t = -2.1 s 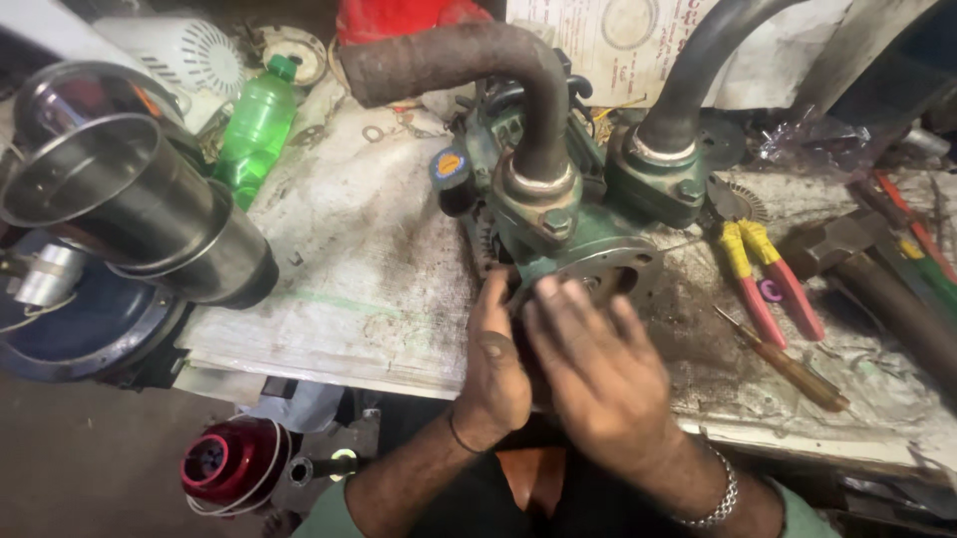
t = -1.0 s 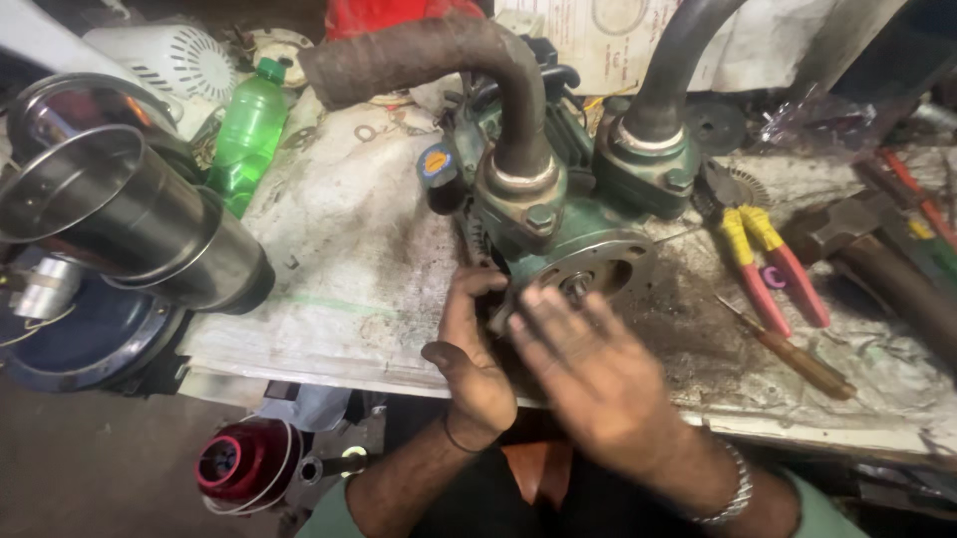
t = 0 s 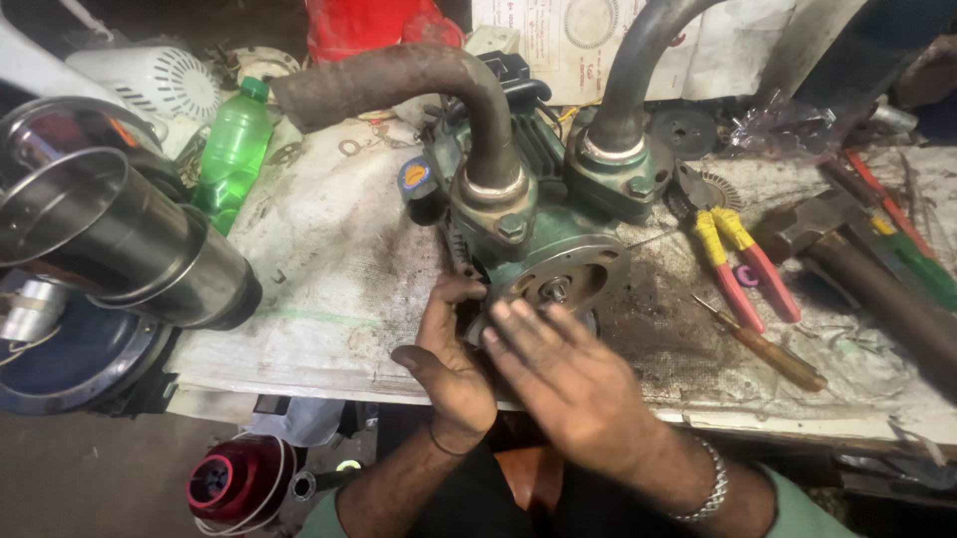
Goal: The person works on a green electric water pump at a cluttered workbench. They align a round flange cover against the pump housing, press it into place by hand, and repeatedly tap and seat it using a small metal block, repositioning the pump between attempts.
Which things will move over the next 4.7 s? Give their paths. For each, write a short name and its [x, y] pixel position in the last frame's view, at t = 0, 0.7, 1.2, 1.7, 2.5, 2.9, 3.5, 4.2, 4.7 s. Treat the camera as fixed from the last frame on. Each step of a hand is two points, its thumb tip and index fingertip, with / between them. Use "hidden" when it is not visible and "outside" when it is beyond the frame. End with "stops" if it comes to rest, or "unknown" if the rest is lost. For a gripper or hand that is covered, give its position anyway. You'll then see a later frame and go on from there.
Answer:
small piece of dark sandpaper: [480, 327] [491, 308] hidden hidden hidden [484, 326] [482, 323] [573, 268] [604, 258]
left hand: [387, 354]/[484, 295] [388, 353]/[479, 293] [382, 354]/[477, 292] [384, 355]/[475, 291] [385, 357]/[477, 293] [390, 356]/[480, 295] [393, 351]/[482, 290] [404, 349]/[490, 286] [415, 345]/[498, 287]
right hand: [534, 355]/[510, 314] [529, 352]/[506, 314] [538, 347]/[513, 306] [543, 348]/[523, 304] [546, 350]/[519, 310] [539, 358]/[512, 315] [541, 358]/[513, 317] [575, 322]/[541, 286] [630, 301]/[607, 260]

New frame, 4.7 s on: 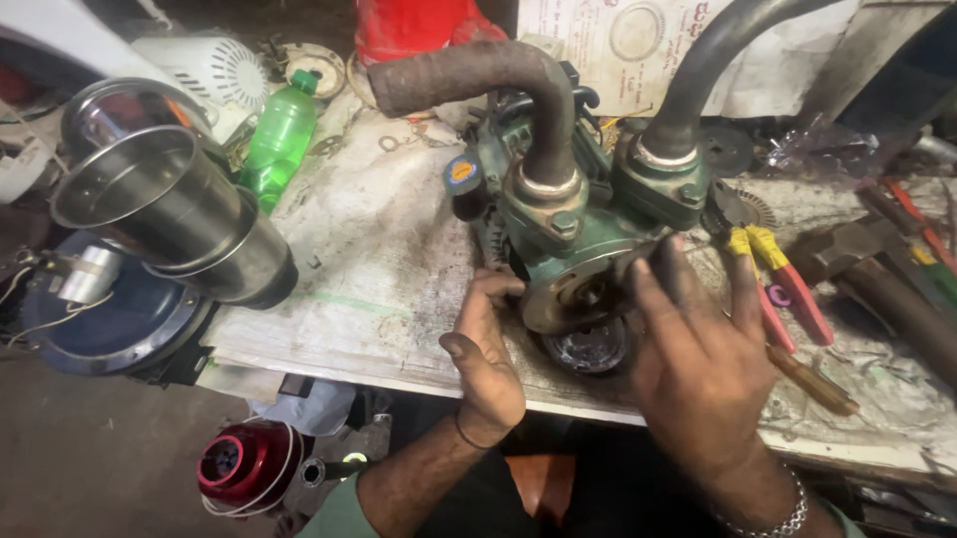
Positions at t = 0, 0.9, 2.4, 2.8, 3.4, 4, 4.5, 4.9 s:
small piece of dark sandpaper: [634, 267] [600, 280] [617, 280] [618, 281] [616, 273] [615, 281] [684, 285] [677, 281]
right hand: [657, 312]/[636, 270] [627, 325]/[600, 282] [644, 314]/[623, 281] [641, 321]/[613, 286] [632, 311]/[615, 278] [625, 321]/[600, 285] [715, 312]/[704, 285] [686, 320]/[700, 294]

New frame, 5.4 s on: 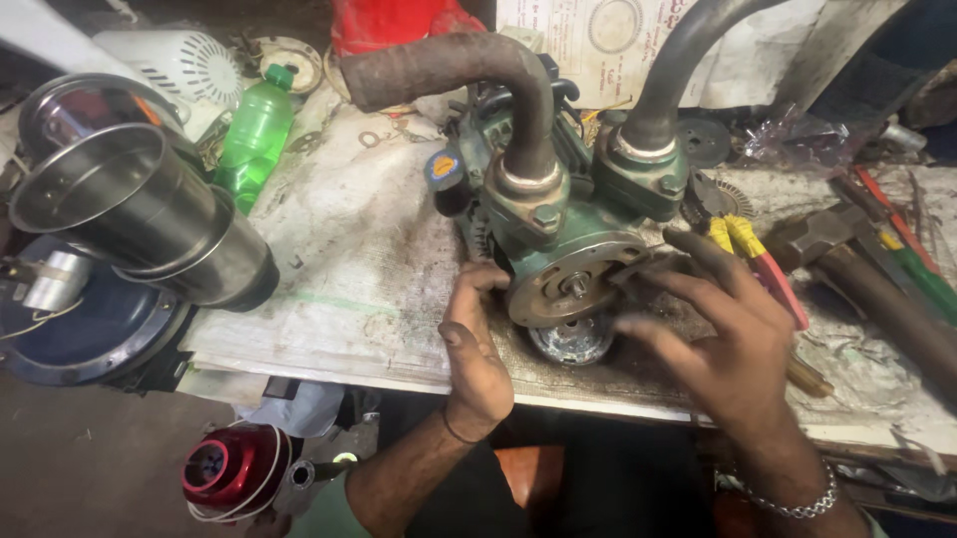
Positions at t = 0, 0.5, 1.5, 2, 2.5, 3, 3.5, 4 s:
right hand: [631, 313]/[658, 272] [659, 273]/[675, 251] [657, 278]/[676, 270] [659, 279]/[673, 270] [660, 279]/[670, 269] [657, 278]/[670, 270] [661, 276]/[679, 263] [659, 276]/[672, 269]

